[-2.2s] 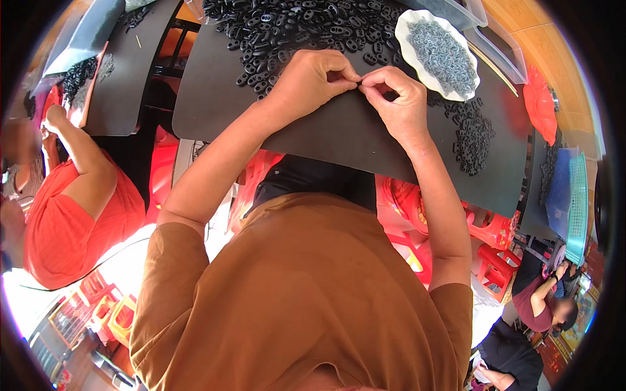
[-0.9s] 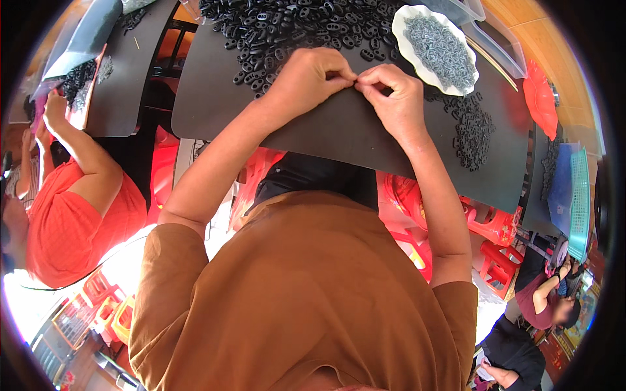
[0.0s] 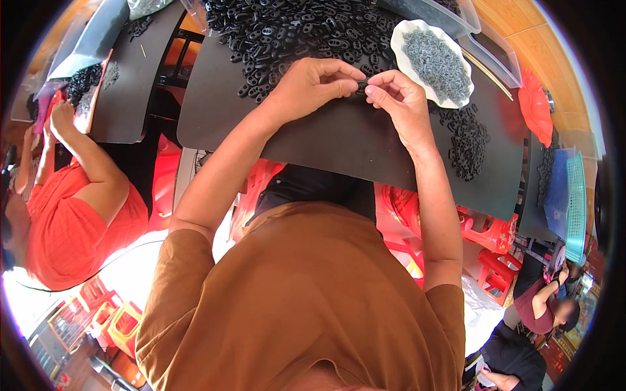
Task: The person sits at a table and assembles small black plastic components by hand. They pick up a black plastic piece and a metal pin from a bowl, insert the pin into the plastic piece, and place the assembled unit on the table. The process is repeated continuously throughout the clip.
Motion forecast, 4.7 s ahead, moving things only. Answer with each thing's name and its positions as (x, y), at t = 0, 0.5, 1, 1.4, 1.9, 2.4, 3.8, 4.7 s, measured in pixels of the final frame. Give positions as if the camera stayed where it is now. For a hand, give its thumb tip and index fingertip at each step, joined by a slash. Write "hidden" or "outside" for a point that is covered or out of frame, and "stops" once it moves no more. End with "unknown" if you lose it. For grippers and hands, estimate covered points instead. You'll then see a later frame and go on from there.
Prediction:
left hand: (352, 86)/(359, 81) (352, 90)/(356, 86) (353, 96)/(358, 90) (355, 106)/(361, 100) (351, 116)/(359, 109) (360, 112)/(380, 85) (449, 106)/(481, 67) (439, 108)/(470, 73)
right hand: (367, 90)/(368, 86) (365, 98)/(365, 92) (462, 15)/(460, 9) (461, 3)/outside outside outside outside outside

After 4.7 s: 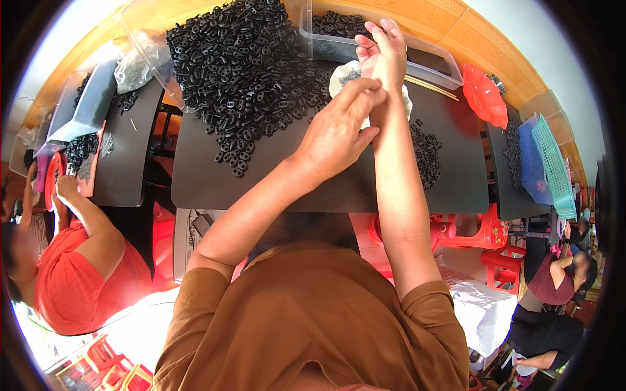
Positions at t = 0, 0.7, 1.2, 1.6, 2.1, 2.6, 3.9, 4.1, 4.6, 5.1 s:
left hand: (373, 134)/(386, 95) (377, 124)/(384, 88) (375, 129)/(388, 95) (376, 127)/(381, 101) (372, 134)/(383, 104) (370, 138)/(382, 107) (367, 148)/(379, 126) (366, 145)/(374, 118) (369, 153)/(383, 141) (370, 159)/(380, 153)
right hand: (374, 29)/(384, 22) (375, 36)/(386, 32) (376, 39)/(388, 35) (378, 41)/(393, 39) (384, 42)/(399, 38) (384, 44)/(401, 39) (386, 49)/(405, 43) (383, 46)/(403, 39) (386, 51)/(405, 45) (385, 54)/(403, 49)

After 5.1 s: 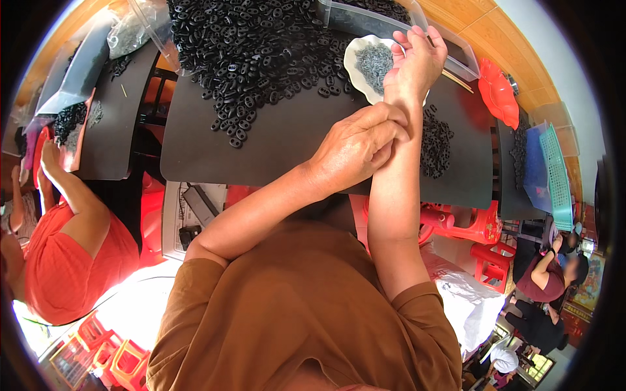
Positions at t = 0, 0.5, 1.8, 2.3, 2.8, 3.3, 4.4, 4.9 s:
left hand: (386, 141)/(399, 136) (401, 124)/(382, 78) (395, 109)/(403, 103) (378, 118)/(387, 89) (376, 133)/(388, 120) (380, 133)/(395, 124) (379, 134)/(397, 116) (375, 133)/(400, 96)
right hand: (411, 33)/(430, 32) (401, 24)/(412, 18) (399, 27)/(414, 16) (401, 33)/(422, 25) (397, 38)/(414, 31) (399, 41)/(415, 35) (400, 45)/(418, 38) (395, 45)/(412, 41)

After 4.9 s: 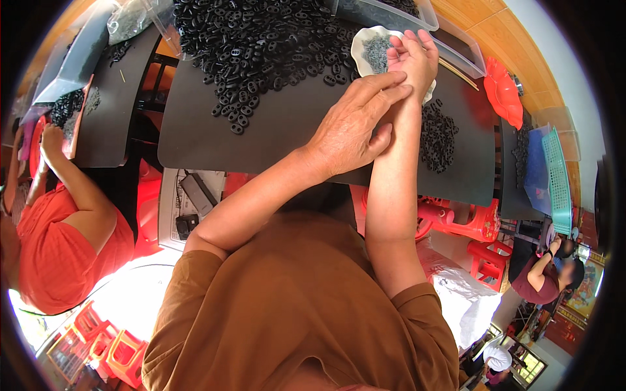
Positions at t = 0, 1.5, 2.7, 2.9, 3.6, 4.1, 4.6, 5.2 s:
left hand: (382, 123)/(410, 87) (398, 150)/(418, 125) (390, 182)/(425, 168) (397, 175)/(426, 151) (396, 163)/(412, 146) (390, 174)/(407, 163) (231, 125)/(227, 108) (242, 108)/(239, 97)
right hand: (404, 37)/(421, 34) (414, 46)/(425, 40) (460, 57)/(436, 25) (457, 56)/(432, 24) (441, 55)/(415, 36) (448, 62)/(429, 44) (401, 101)/(402, 89) (272, 165)/(262, 159)

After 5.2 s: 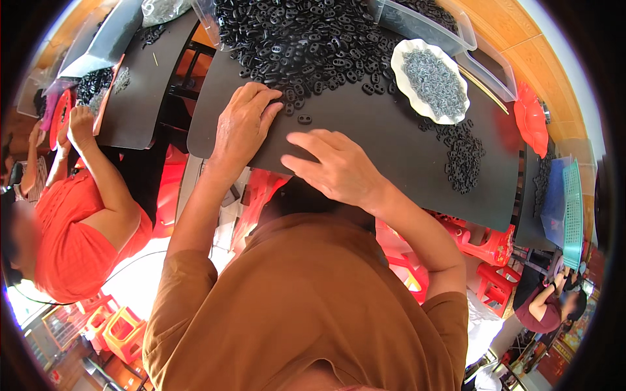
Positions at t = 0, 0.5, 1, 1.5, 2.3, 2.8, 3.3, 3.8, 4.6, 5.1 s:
small black plastic insert: hidden hidden (357, 101) (406, 126) (429, 124) (425, 123) (411, 111) hidden hidden hidden
tiny metal spring pin: hidden hidden hidden hidden hidden hidden (403, 101) (416, 84) (431, 80) (432, 77)
left hand: (278, 106)/(277, 95) (280, 98)/(279, 92) (309, 90)/(310, 92) (402, 95)/(400, 93) (423, 83)/(420, 82) (429, 79)/(423, 77) (398, 94)/(399, 102) (414, 82)/(412, 88) (431, 80)/(429, 81) (431, 76)/(429, 78)
right hand: (304, 168)/(295, 160) (321, 120)/(312, 111) (359, 107)/(358, 94) (405, 127)/(409, 125) (432, 129)/(435, 127) (428, 127)/(429, 123) (414, 114)/(415, 107) (426, 96)/(427, 91) (434, 83)/(435, 80) (431, 80)/(432, 79)

